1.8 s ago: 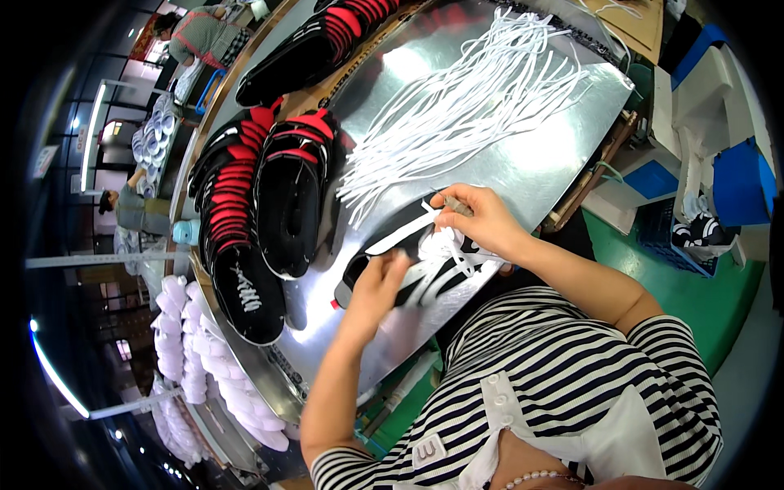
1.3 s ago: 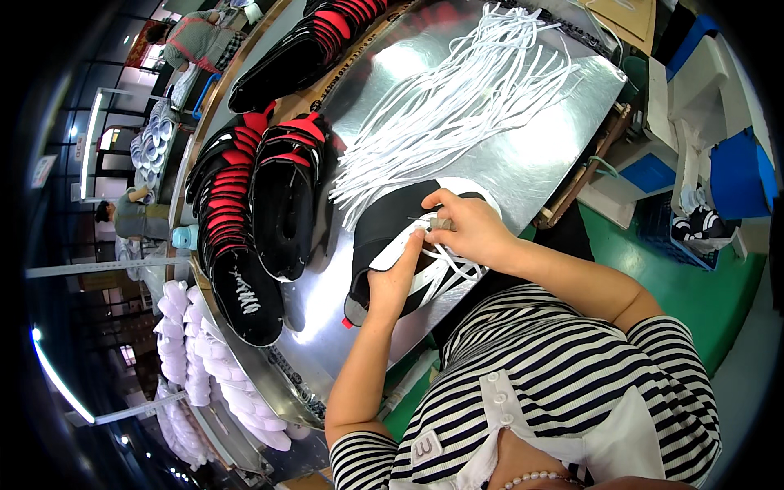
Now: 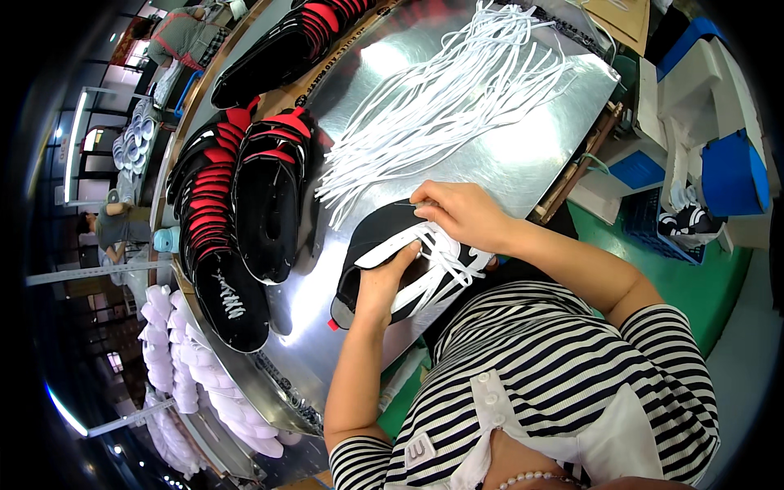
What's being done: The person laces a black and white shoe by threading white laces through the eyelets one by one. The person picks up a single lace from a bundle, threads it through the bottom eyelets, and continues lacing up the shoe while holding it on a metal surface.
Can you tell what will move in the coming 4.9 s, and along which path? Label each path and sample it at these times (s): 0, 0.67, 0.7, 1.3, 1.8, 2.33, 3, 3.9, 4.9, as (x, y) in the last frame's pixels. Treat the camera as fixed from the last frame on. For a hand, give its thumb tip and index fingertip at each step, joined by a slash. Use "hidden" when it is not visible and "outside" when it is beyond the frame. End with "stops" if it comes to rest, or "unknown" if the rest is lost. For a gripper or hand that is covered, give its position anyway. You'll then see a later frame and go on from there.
black and white shoe upper: (410, 255) (407, 252) (408, 252) (416, 244) (406, 241) (406, 249) (409, 244) (398, 262) (421, 267)
white shoelace: (441, 257) (320, 300) (328, 297) (433, 246) (419, 249) (431, 233) (436, 243) (429, 267) (455, 272)
small awl tool: hidden hidden hidden (461, 269) (440, 255) (463, 221) hidden (418, 232) (456, 230)
left hand: (417, 243)/(408, 230) (234, 410)/(221, 401) (268, 391)/(251, 381) (420, 272)/(398, 263) (421, 272)/(400, 267) (423, 267)/(402, 263) (428, 272)/(413, 268) (436, 291)/(424, 290) (436, 267)/(398, 244)
right hand: (420, 211)/(419, 199) (415, 201)/(422, 192) (415, 201)/(422, 192) (454, 276)/(451, 261) (427, 261)/(421, 235) (447, 222)/(445, 197) (443, 263)/(447, 259) (417, 240)/(400, 226) (439, 245)/(431, 230)

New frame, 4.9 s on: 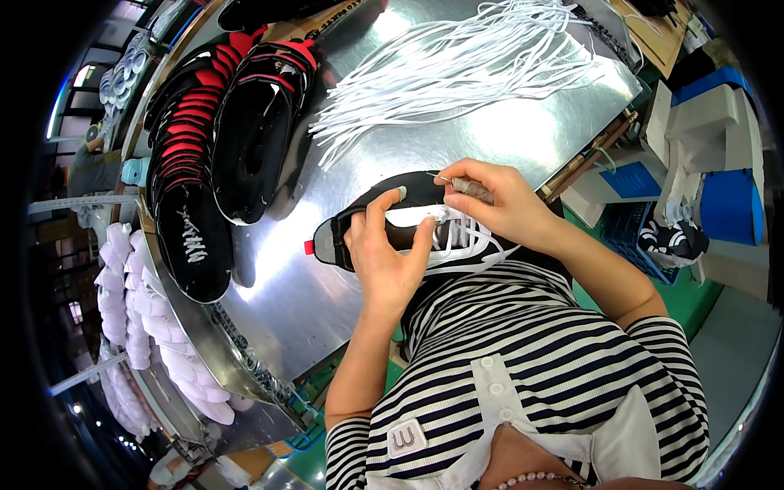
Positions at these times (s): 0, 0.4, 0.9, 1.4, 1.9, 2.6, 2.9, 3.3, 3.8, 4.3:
black and white shoe upper: (419, 223) (419, 223) (421, 215) (419, 202) (423, 199) (421, 185) (425, 179) (428, 168) (415, 174) (416, 154)
white shoelace: (458, 233) (458, 230) (457, 236) (438, 231) (446, 197) (436, 185) (449, 191) (455, 189) (450, 180) (437, 188)
small awl tool: (468, 187) (475, 196) (477, 185) (479, 174) (481, 164) (477, 186) (488, 190) (502, 195) (485, 194) (481, 244)
left hand: (436, 226)/(397, 194) (438, 222)/(399, 197) (433, 228)/(401, 197) (424, 225)/(410, 200) (410, 195)/(377, 164) (413, 229)/(397, 201) (428, 203)/(419, 182) (442, 202)/(430, 189) (448, 207)/(446, 195) (424, 199)/(420, 187)
right hand: (447, 200)/(439, 183) (453, 198)/(451, 185) (456, 223)/(459, 212) (444, 220)/(438, 200) (472, 166)/(471, 152) (469, 195)/(472, 170) (480, 261)/(462, 253) (473, 211)/(471, 197) (460, 204)/(462, 203) (462, 265)/(456, 260)

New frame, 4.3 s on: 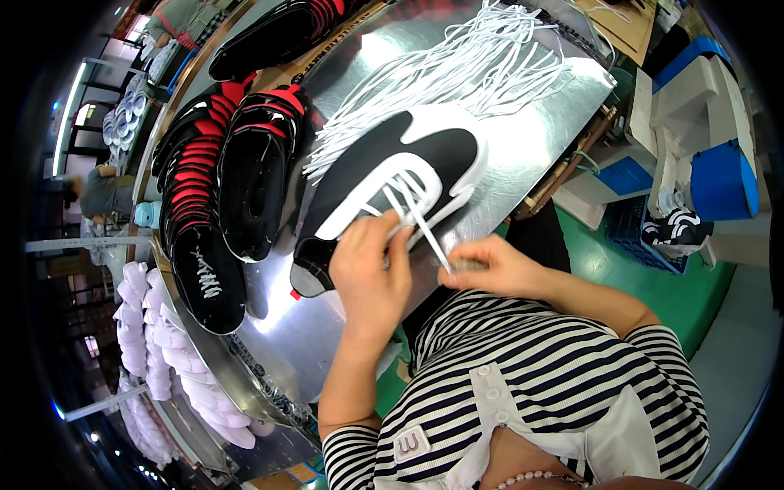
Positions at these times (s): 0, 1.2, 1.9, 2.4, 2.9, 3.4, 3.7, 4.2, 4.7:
black and white shoe upper: (392, 190) (397, 211) (399, 211) (403, 216) (393, 215) (388, 220) (402, 217) (414, 223) (409, 227)
white shoelace: (419, 217) (418, 201) (421, 201) (416, 207) (411, 231) (409, 232) (429, 216) (439, 226) (429, 225)
small awl tool: (466, 263) hidden hidden hidden hidden (413, 216) (425, 116) (588, 11) (464, 204)
left hand: (404, 229)/(399, 219) (418, 227)/(401, 223) (423, 230)/(407, 228) (428, 239)/(420, 235) (421, 247)/(418, 243) (421, 249)/(417, 245) (423, 250)/(418, 244) (434, 254)/(430, 249) (411, 239)/(387, 213)
right hand: (448, 285)/(444, 281) (449, 231)/(456, 223) (451, 233)/(457, 231) (436, 232)/(444, 222) (442, 233)/(423, 219) (425, 228)/(415, 220) (412, 119)/(399, 105) (563, 15)/(558, 9) (450, 224)/(442, 221)

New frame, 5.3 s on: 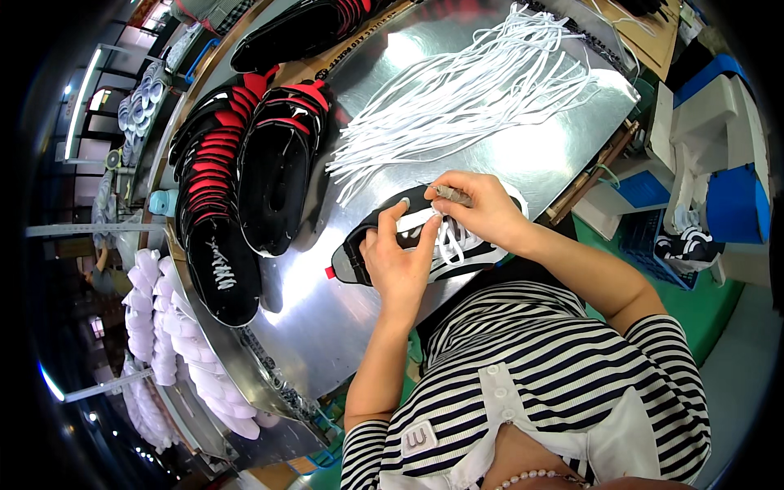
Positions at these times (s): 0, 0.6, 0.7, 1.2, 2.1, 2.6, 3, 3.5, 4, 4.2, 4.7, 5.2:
black and white shoe upper: (426, 235) (432, 230) (433, 231) (430, 235) (420, 253) (415, 255) (430, 250) (412, 203) (425, 213) (426, 217) (434, 218) (433, 213)
white shoelace: (451, 239) (456, 238) (452, 242) (445, 242) (446, 230) (428, 243) (439, 226) (417, 214) (438, 214) (439, 215) (445, 215) (446, 210)
small awl tool: (451, 195) hidden hidden hidden hidden hidden hidden (461, 300) (487, 230) (460, 236) (471, 233) (477, 231)
left hand: (433, 222)/(403, 209) (431, 230)/(408, 206) (428, 233)/(412, 208) (414, 230)/(409, 207) (430, 218)/(383, 189) (434, 224)/(406, 196) (433, 218)/(412, 196) (395, 193)/(382, 178) (421, 244)/(400, 219) (426, 248)/(415, 235) (431, 250)/(421, 240) (438, 242)/(423, 234)
right hand: (435, 207)/(430, 198) (456, 218)/(460, 210) (454, 222)/(452, 208) (449, 227)/(436, 203) (471, 188)/(463, 182) (464, 214)/(447, 205) (450, 221)/(438, 217) (442, 303)/(435, 303) (464, 246)/(462, 239) (440, 246)/(446, 237) (447, 239)/(449, 237) (456, 237)/(461, 222)

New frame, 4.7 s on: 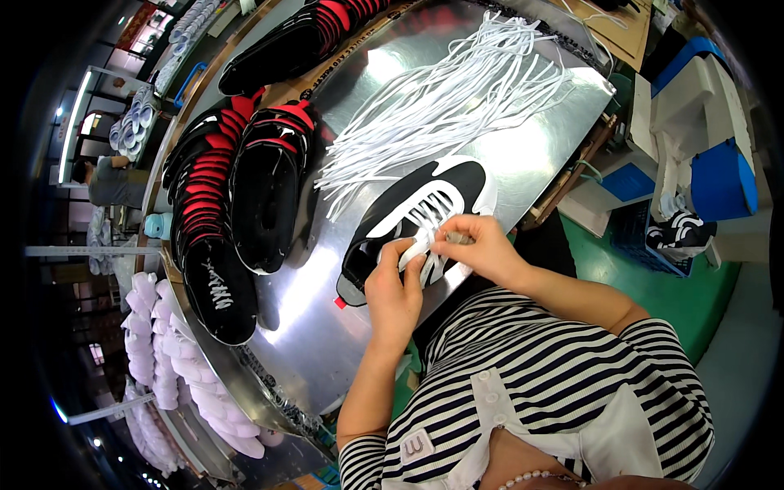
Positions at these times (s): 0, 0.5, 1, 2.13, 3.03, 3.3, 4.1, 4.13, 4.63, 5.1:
black and white shoe upper: (419, 224) (417, 221) (421, 220) (422, 237) (217, 328) (232, 324) (208, 291) stops
white shoelace: (429, 220) (429, 217) (430, 217) (434, 236) (192, 305) (237, 329) (207, 291) stops
small awl tool: (457, 238) (463, 235) hidden (467, 213) (411, 228) (422, 208) (348, 175) (349, 174) hidden hidden
black and white shoe upper: (262, 205) (262, 205) (262, 205) (262, 205) (262, 205) (262, 205) (264, 206) (259, 213) (354, 229) (361, 230)
white shoelace: hidden hidden hidden hidden hidden hidden (361, 167) (361, 168) (677, 160) (378, 228)
left hand: (420, 257)/(410, 248) (426, 249)/(411, 242) (429, 252)/(418, 241) (424, 285)/(407, 277) (243, 366)/(225, 351) (236, 268)/(222, 272) (255, 251)/(253, 251) (246, 258)/(242, 255) (435, 276)/(416, 243) (349, 251)/(346, 241)
right hand: (434, 246)/(436, 243) (443, 242)/(447, 228) (445, 247)/(454, 241) (454, 232)/(442, 213) (395, 240)/(392, 235) (406, 216)/(406, 208) (347, 184)/(345, 180) (344, 185)/(342, 182) (707, 57)/(675, 39) (391, 241)/(401, 245)

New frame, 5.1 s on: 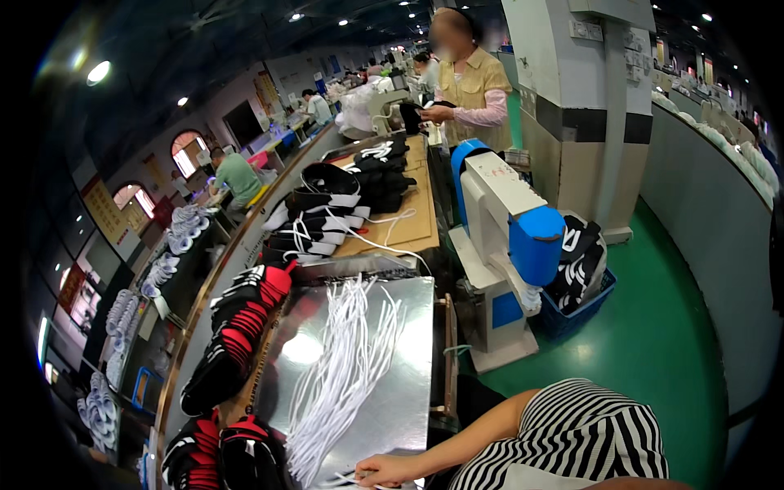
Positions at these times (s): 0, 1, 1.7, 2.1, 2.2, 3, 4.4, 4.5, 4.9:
small awl tool: hidden (376, 460) (383, 458) (404, 447) (414, 441) (459, 411) hidden hidden hidden
black and white shoe upper: (334, 485) (344, 483) (343, 489) (347, 473) (341, 473) outside (365, 455) (366, 459) (365, 451)
white shoelace: (349, 479) (371, 479) (379, 475) hidden hidden hidden hidden hidden hidden
left hand: outside (351, 474)/(362, 467) (362, 478)/(357, 469) (372, 471)/(366, 459) (355, 478)/(354, 467) (379, 489)/(365, 484) outside/(350, 485) outside outside/(355, 487)
right hand: (363, 483)/(373, 482) (367, 471)/(376, 471) (372, 470)/(371, 462) (370, 476)/(364, 467) (361, 480)/(356, 473) (448, 423)/(442, 422) (476, 443)/(477, 439) (473, 449)/(474, 445) (469, 458)/(470, 454)

